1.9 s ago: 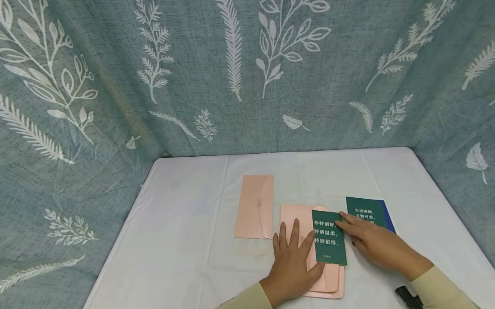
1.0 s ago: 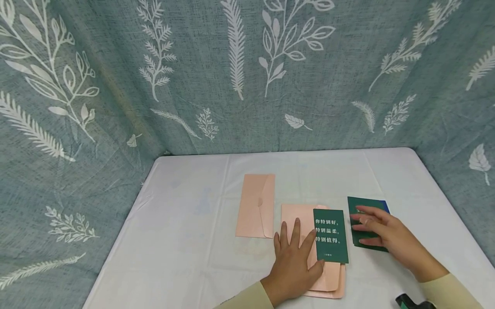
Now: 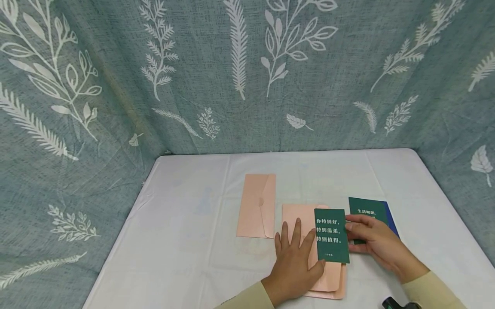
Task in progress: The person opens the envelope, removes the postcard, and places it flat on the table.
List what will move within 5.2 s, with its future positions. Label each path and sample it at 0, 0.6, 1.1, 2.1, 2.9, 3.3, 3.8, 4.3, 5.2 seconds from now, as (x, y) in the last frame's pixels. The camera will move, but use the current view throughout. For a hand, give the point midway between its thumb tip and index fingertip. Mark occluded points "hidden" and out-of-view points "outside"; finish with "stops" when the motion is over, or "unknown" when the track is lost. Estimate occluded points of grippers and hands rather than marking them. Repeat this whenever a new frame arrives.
green postcard with white text: (332, 235) (332, 235) (333, 235) (337, 232) (340, 231) (342, 230) (347, 229) (352, 228) (365, 224)
right hand: (332, 218) (330, 219) (332, 220) (339, 218) (342, 218) (344, 217) (347, 217) (352, 217) (365, 216)

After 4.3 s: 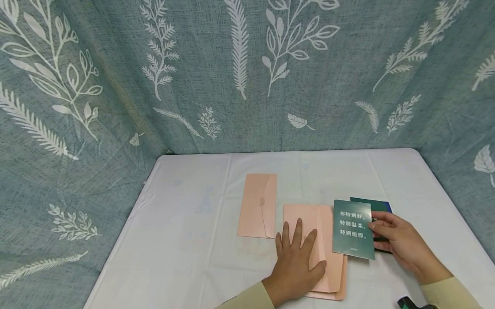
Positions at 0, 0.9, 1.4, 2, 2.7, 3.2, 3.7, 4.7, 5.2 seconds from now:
green postcard with white text: (353, 229) (366, 225) (374, 226) stops
right hand: (353, 217) (366, 217) (373, 214) (378, 212) (386, 213) (367, 208) (333, 219) (314, 238) (314, 237)

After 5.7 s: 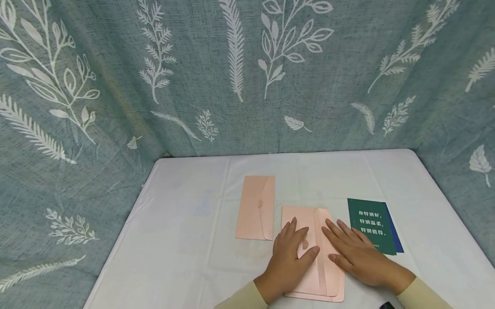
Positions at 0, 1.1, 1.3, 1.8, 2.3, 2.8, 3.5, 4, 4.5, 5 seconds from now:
pink envelope: (256, 207) (256, 207) (256, 207) (256, 207) (256, 207) (256, 207) (268, 206) (279, 209) (290, 211) (292, 211)
left hand: (301, 233) (257, 204) (248, 201) (234, 198) (215, 195) (215, 195) (230, 194) (242, 197) (250, 201) (263, 206)

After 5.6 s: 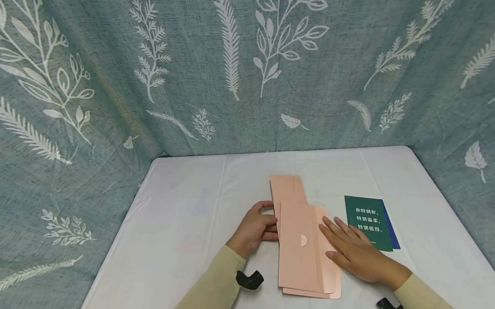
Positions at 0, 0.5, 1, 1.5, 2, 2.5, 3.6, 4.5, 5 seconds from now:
pink envelope: (291, 209) (272, 201) (253, 191) (253, 192) (271, 204) (293, 227) (298, 242) stops
left hand: (266, 210) (248, 205) (229, 196) (229, 197) (246, 207) (263, 225) (267, 233) (280, 229) unknown

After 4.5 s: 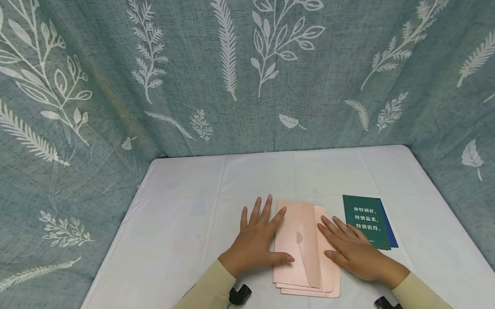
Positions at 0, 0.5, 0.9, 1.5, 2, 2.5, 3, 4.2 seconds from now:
right hand: (309, 235) (308, 234) (309, 234) (302, 229) (288, 232) (286, 238) stops

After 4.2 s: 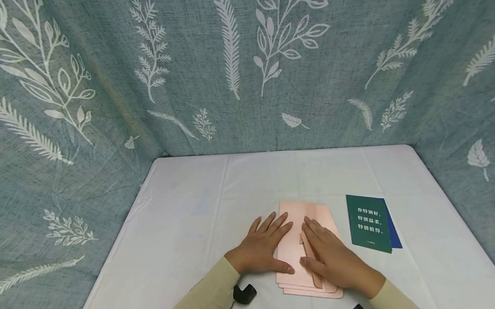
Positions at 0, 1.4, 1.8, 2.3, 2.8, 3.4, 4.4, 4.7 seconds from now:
right hand: (290, 238) (300, 229) (307, 226) (311, 230) (313, 234) unknown

